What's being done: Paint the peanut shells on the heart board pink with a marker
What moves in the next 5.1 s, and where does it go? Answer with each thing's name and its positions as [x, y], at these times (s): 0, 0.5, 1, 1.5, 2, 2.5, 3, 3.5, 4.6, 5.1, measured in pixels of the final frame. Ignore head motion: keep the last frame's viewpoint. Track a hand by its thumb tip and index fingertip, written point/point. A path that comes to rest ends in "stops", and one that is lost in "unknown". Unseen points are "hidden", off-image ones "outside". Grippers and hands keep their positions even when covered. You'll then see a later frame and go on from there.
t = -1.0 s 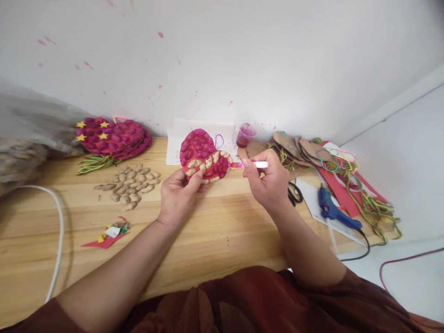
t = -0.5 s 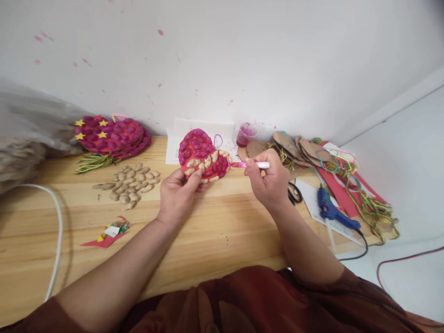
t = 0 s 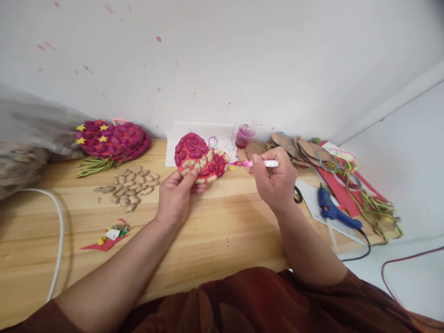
white and pink marker: [254, 164] [254, 163] [254, 162] [256, 162] [259, 159] [256, 161] [250, 165] [247, 165] stops
right hand: [253, 157]/[258, 166] [257, 156]/[259, 163] [256, 157]/[260, 163] [257, 157]/[259, 161] [263, 154]/[260, 156] [261, 157]/[257, 159] [249, 164]/[247, 164] [245, 166]/[244, 166] stops

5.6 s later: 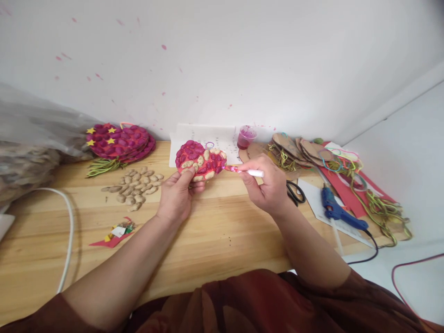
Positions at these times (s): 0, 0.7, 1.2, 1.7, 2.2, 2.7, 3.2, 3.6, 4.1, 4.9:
white and pink marker: [244, 170] [246, 168] [249, 167] [251, 165] [253, 164] [257, 167] stops
right hand: [241, 172]/[239, 171] [244, 171]/[241, 170] [249, 168]/[247, 166] [251, 168]/[249, 164] [253, 167]/[252, 163] [257, 169]/[255, 166] [256, 173]/[254, 169] [255, 175]/[253, 171] [261, 172]/[257, 167] [260, 171]/[257, 167]

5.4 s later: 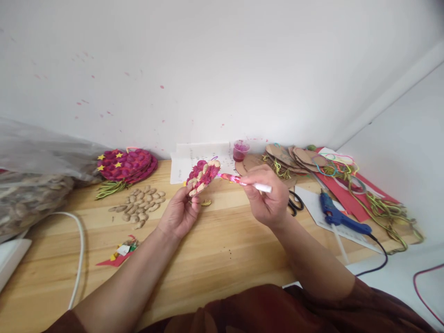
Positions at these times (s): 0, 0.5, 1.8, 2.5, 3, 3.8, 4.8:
white and pink marker: [245, 182] [239, 186] [245, 179] [247, 177] [247, 173] [247, 142] [253, 153]
right hand: [246, 186]/[242, 182] [240, 191]/[236, 187] [246, 183]/[242, 180] [248, 178]/[245, 175] [247, 175]/[245, 172] [243, 137]/[247, 142] [257, 143]/[256, 149]

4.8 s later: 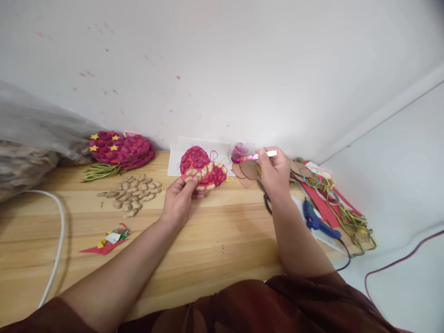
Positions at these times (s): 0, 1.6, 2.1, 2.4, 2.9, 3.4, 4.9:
white and pink marker: [256, 156] [242, 177] [242, 179] [242, 177] [242, 180] [244, 179] [254, 173]
right hand: [261, 148]/[259, 154] [241, 176]/[240, 178] [240, 178]/[239, 180] [241, 177]/[240, 178] [240, 179]/[240, 180] [243, 178]/[242, 180] [257, 169]/[254, 171]

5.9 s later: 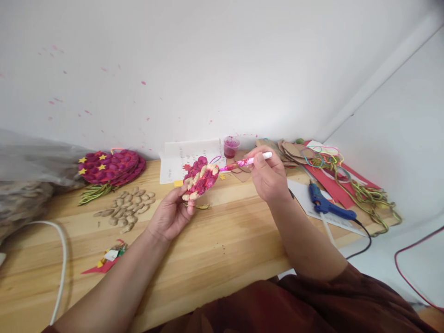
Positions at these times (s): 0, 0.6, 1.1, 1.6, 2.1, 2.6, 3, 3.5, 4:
heart board covered with peanut shells: [201, 178] [200, 178] [200, 178] [199, 177] [194, 170] stops
right hand: [257, 153]/[250, 158] [257, 154]/[250, 159] [259, 153]/[252, 158] [257, 156]/[251, 159] [255, 152]/[251, 155] [245, 160]/[242, 161] [244, 161]/[242, 162] [242, 162]/[240, 162] [247, 158]/[244, 161]

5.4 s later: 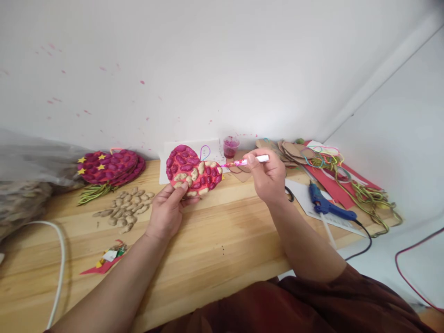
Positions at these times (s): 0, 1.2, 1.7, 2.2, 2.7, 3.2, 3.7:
right hand: [249, 156]/[246, 159] [252, 155]/[247, 161] [255, 154]/[249, 158] [245, 160]/[242, 163] [243, 162]/[241, 164] [242, 163]/[240, 163] [240, 166]/[239, 166]

